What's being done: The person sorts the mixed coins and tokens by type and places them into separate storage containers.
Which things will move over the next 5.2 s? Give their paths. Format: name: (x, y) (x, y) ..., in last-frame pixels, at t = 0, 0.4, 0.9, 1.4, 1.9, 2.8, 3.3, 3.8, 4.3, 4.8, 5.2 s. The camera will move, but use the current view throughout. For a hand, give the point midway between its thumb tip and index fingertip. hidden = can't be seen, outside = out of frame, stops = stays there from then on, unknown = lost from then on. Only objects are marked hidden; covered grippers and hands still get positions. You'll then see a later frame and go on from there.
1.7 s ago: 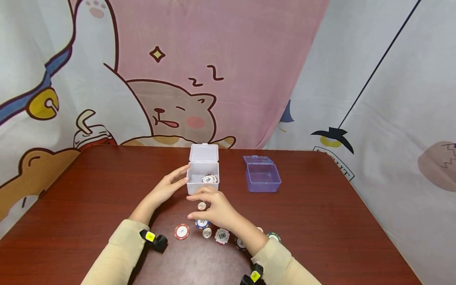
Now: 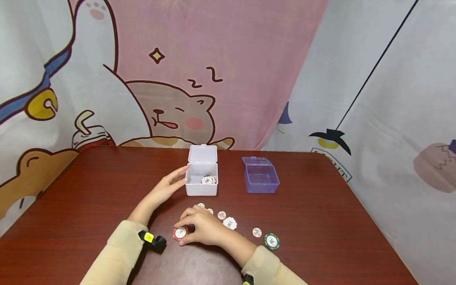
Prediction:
red poker chip: (180, 233) (180, 234) (181, 232) (185, 224) (189, 214) (202, 189) (205, 179) (207, 172) (207, 171) (208, 173) (209, 180)
right hand: (181, 237) (181, 238) (182, 235) (187, 225) (190, 216) (202, 190) (206, 180) (209, 173) stops

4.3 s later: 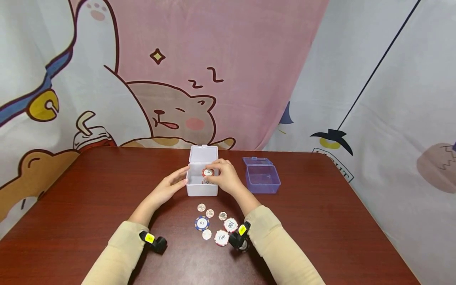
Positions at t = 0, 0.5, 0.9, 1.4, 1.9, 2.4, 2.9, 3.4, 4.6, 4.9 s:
right hand: (210, 173) (211, 173) (212, 172) (214, 181) (217, 195) (222, 207) (230, 217) (233, 228) (233, 226) (232, 221)

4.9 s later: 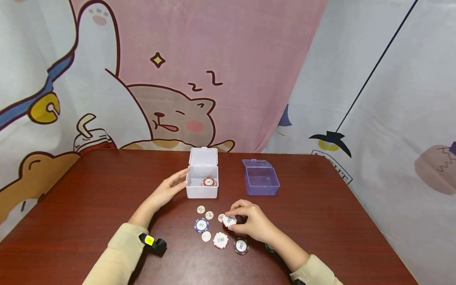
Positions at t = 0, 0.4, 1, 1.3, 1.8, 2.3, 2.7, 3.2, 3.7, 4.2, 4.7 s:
white 100 poker chip: (229, 221) (226, 211) (220, 197) (217, 190) (214, 178) (212, 173) (211, 173) (211, 174) (211, 182) stops
right hand: (231, 223) (228, 214) (222, 200) (219, 192) (217, 179) (215, 174) (213, 174) (213, 175) (213, 174) (213, 179) (210, 189)

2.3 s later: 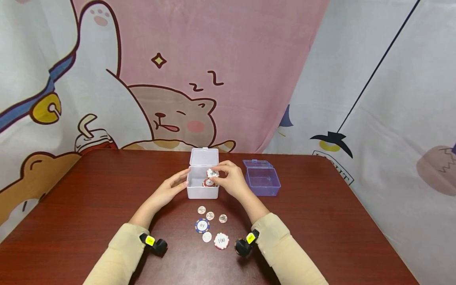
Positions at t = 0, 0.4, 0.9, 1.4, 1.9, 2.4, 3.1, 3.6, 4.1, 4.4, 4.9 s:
right hand: (215, 174) (214, 174) (213, 175) (214, 175) (213, 180) (210, 190) (209, 205) (206, 216) (204, 223) (204, 225) (203, 227)

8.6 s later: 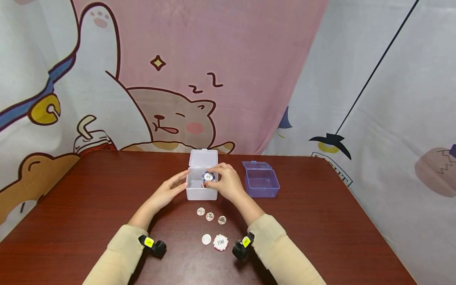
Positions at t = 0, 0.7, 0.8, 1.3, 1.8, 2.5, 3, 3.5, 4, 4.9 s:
right hand: (211, 177) (212, 177) (212, 177) (213, 177) (212, 185) (213, 204) (215, 221) (218, 236) (220, 245) (222, 246)

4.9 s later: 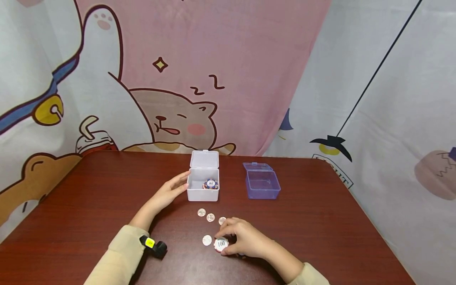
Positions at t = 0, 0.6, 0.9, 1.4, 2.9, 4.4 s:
white 100 poker chip: (221, 244) (221, 240) (221, 233) (222, 218) (212, 178) (210, 185)
right hand: (223, 247) (224, 242) (223, 235) (224, 220) (213, 180) (213, 178)

